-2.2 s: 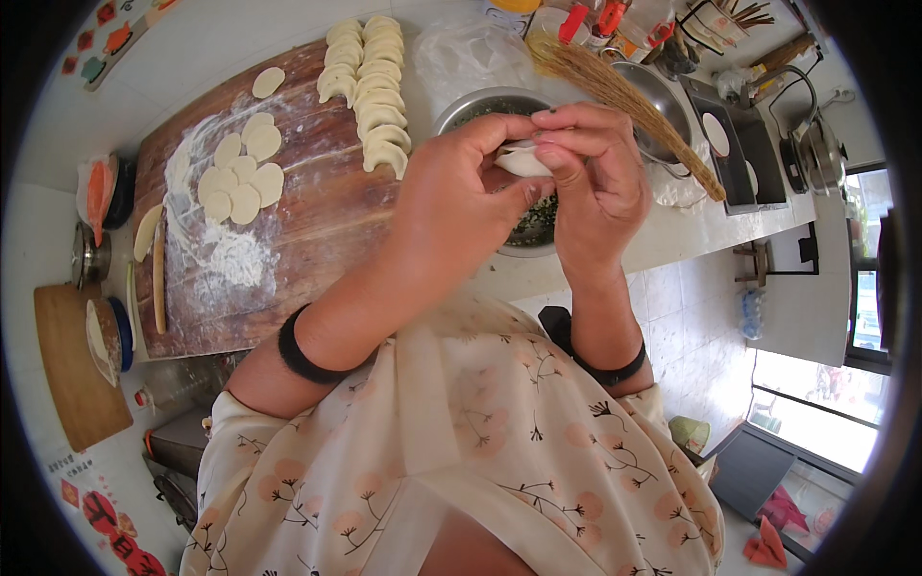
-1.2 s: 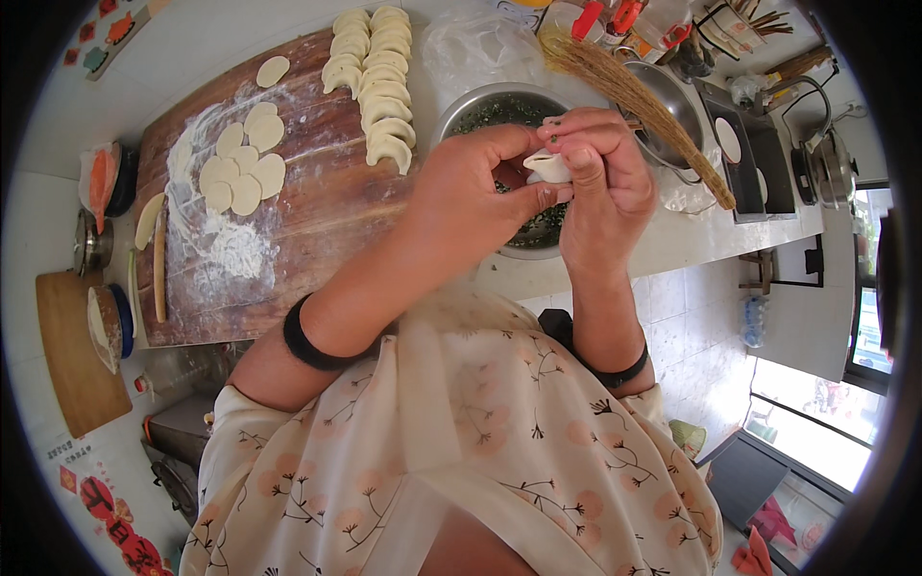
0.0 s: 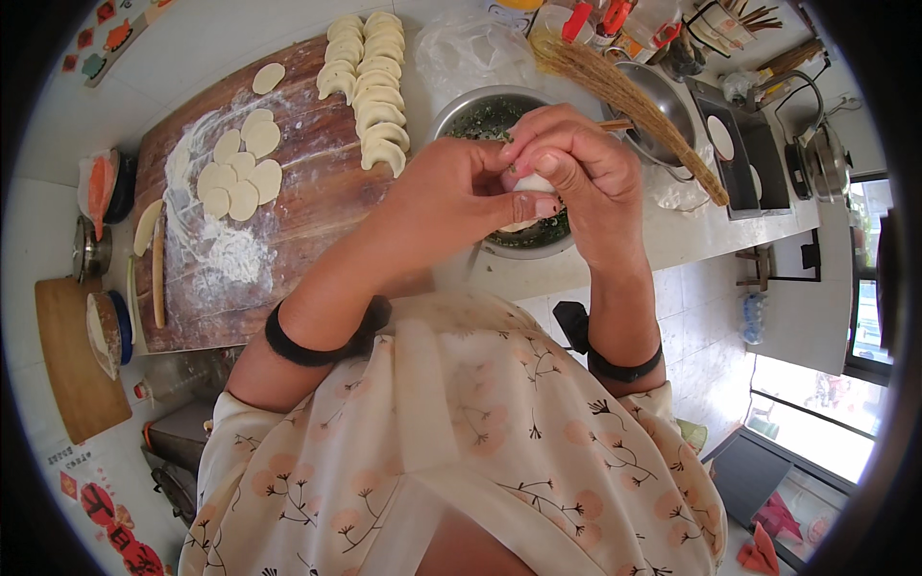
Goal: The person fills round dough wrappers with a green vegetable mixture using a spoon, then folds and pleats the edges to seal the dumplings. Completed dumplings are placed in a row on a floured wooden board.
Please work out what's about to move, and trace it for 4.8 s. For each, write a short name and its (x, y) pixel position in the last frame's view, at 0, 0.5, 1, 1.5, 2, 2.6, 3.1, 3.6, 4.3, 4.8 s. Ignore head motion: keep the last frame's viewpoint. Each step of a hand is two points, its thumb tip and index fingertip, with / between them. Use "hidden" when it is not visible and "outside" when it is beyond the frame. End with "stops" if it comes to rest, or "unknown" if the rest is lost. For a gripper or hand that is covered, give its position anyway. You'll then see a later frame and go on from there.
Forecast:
crescent dumpling: (530, 194) (515, 223) (513, 190) (551, 127) (549, 126) (561, 109) (545, 141) (519, 131) (504, 148) (490, 149)
left hand: (547, 207)/(532, 199) (535, 214)/(525, 215) (526, 193)/(530, 188) (559, 153)/(572, 141) (572, 157)/(570, 142) (577, 141)/(571, 108) (562, 172)/(553, 138) (549, 160)/(530, 114) (536, 159)/(527, 124) (544, 161)/(519, 127)
right hand: (532, 150)/(514, 161) (505, 175)/(507, 179) (499, 149)/(496, 148) (560, 106)/(554, 106) (570, 98)/(565, 98) (589, 92)/(592, 91) (571, 110)/(573, 117) (558, 114)/(561, 126) (546, 120)/(547, 137) (539, 117)/(534, 132)

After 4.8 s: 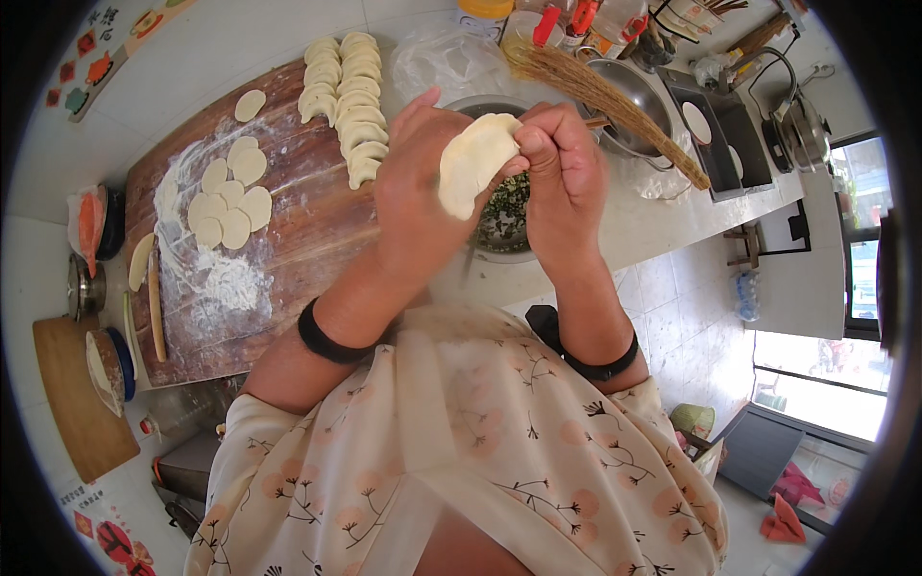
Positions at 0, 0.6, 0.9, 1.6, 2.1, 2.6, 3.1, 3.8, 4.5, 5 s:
crescent dumpling: (475, 160) (462, 154) (459, 151) (458, 149) (466, 147) (468, 144) (480, 146) (494, 166) (490, 184) (490, 190)
left hand: (528, 166)/(501, 136) (512, 156)/(481, 128) (508, 154)/(480, 127) (492, 154)/(455, 106) (490, 150)/(460, 109) (504, 150)/(478, 121) (513, 168)/(489, 130) (517, 200)/(502, 156) (506, 217)/(494, 184) (511, 212)/(504, 191)
right hand: (519, 125)/(515, 139) (517, 124)/(505, 143) (517, 124)/(498, 153) (517, 127)/(501, 157) (526, 124)/(501, 163) (525, 137)/(500, 180) (543, 129)/(511, 170) (536, 143)/(523, 164) (505, 154)/(509, 158) (501, 155)/(498, 157)

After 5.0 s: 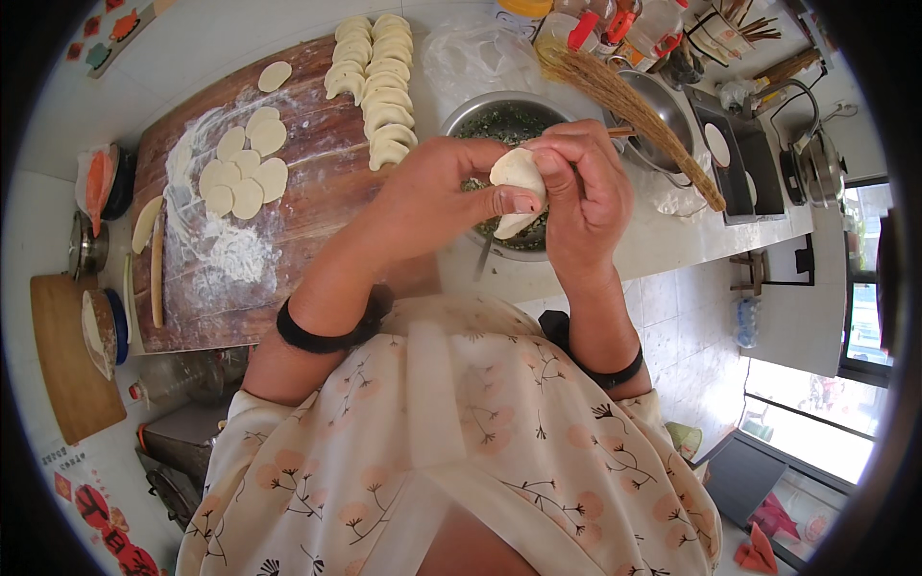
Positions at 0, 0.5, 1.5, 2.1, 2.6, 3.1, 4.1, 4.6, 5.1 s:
crescent dumpling: (520, 184) (514, 208) (505, 224) (509, 211) (507, 193) (502, 176) (476, 174) (461, 157) (450, 140)
left hand: (541, 209)/(533, 187) (531, 196)/(526, 196) (529, 209)/(533, 212) (521, 214)/(522, 207) (510, 216)/(517, 197) (523, 208)/(520, 179) (522, 195)/(509, 168) (511, 168)/(496, 146) (499, 154)/(488, 136)
right hand: (535, 151)/(532, 153) (523, 151)/(521, 157) (501, 169)/(507, 172) (506, 167)/(502, 164) (511, 158)/(512, 160) (511, 151)/(522, 153) (512, 147)/(519, 156) (509, 144)/(508, 161) (502, 149)/(495, 176)

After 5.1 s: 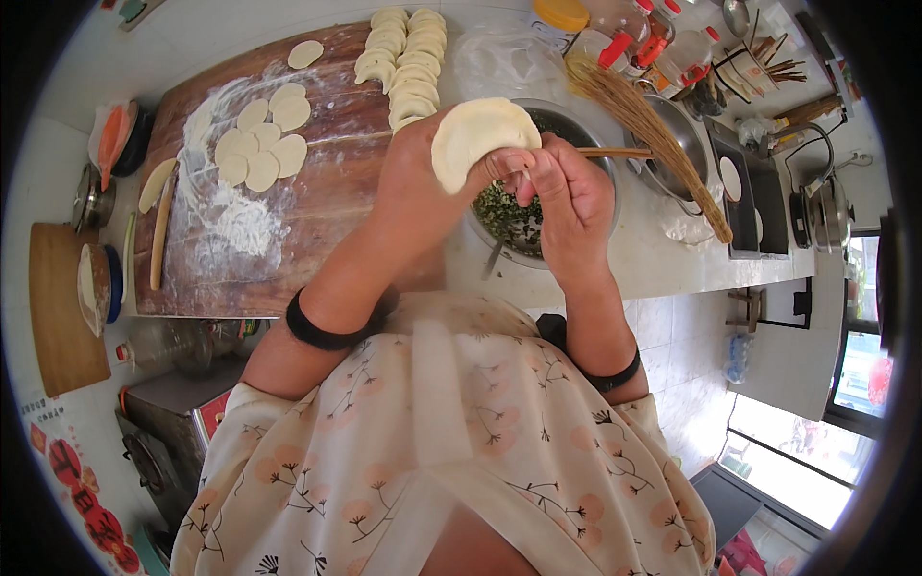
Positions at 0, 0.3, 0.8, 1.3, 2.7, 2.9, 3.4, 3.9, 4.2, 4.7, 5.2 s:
crescent dumpling: (481, 135) (484, 136) (487, 135) (486, 146) (396, 234) (376, 257) (333, 292) (290, 227) (263, 227) (255, 215) (260, 239)
left hand: (529, 155)/(519, 138) (522, 158)/(510, 132) (510, 158)/(506, 129) (513, 169)/(507, 143) (397, 229)/(399, 245) (372, 235)/(378, 264) (320, 261)/(344, 294) (233, 199)/(289, 197) (225, 191)/(271, 188) (228, 207)/(263, 196) (181, 216)/(195, 200)
right hand: (531, 152)/(519, 177) (534, 149)/(519, 178) (545, 158)/(515, 181) (537, 176)/(514, 207) (400, 186)/(399, 192) (372, 199)/(373, 209) (316, 231)/(321, 241) (286, 227)/(272, 208) (259, 238)/(235, 219) (252, 219)/(236, 211) (260, 232)/(254, 225)

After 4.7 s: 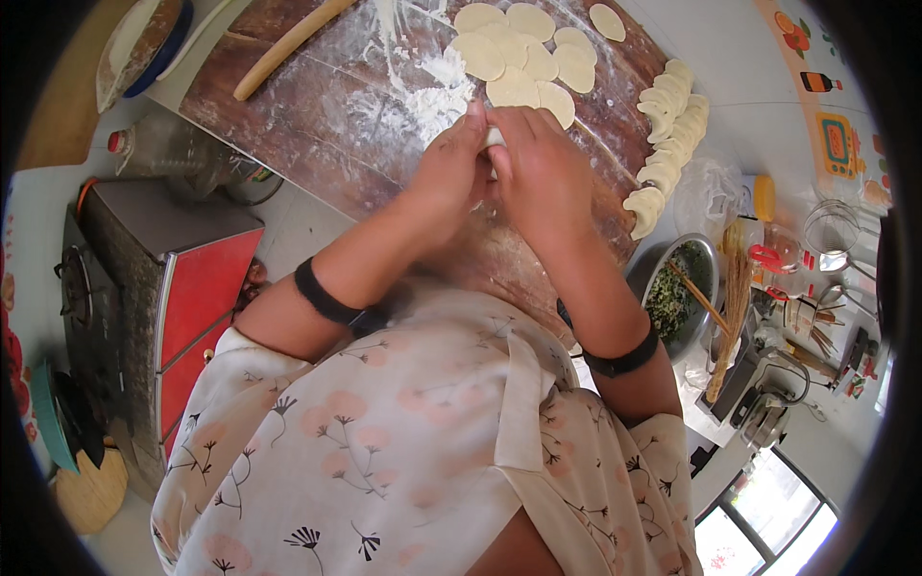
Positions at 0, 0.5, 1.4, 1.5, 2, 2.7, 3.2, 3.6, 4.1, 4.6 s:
crescent dumpling: (494, 140) (449, 150) (608, 117) (618, 118) (634, 122) (647, 124) stops
round dough wrapper: (606, 22) (606, 22) (606, 22) (606, 22) (606, 22) (606, 22) (598, 28) (593, 33) (619, 18) (658, 184)
left hand: (482, 107)/(507, 124) (430, 61)/(457, 60) (445, 74)/(457, 85) (451, 69)/(461, 81) (471, 52)/(478, 65) (600, 10)/(592, 9) (588, 28)/(587, 17) (584, 21)/(580, 7) (619, 11)/(611, 4) (645, 161)/(657, 162)
right hand: (501, 150)/(494, 124) (463, 149)/(457, 133) (611, 126)/(614, 112) (621, 128)/(624, 113) (641, 130)/(640, 112) (671, 195)/(674, 180) (676, 330)/(680, 320) (667, 343)/(672, 333) (682, 342)/(685, 333) (677, 318)/(679, 307)

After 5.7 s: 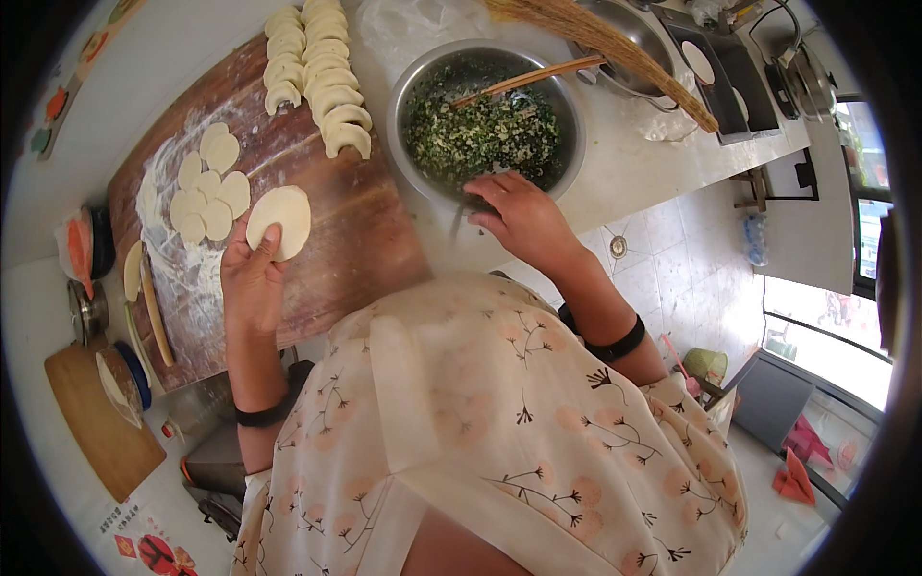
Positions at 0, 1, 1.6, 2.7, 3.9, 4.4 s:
round dough wrapper: (279, 222) (327, 222) (355, 207) (483, 133) (477, 99) (444, 127)
metal spoon: (464, 202) (556, 146) (518, 154) (619, 151) (537, 186) (552, 165)
left hand: (272, 226)/(266, 197) (317, 222)/(330, 198) (348, 204)/(359, 176) (471, 107)/(495, 109) (463, 87)/(485, 84) (419, 102)/(453, 108)
right hand: (478, 218)/(474, 182) (561, 143)/(556, 140) (515, 150)/(507, 151) (630, 151)/(619, 135) (520, 214)/(525, 206) (560, 166)/(547, 165)

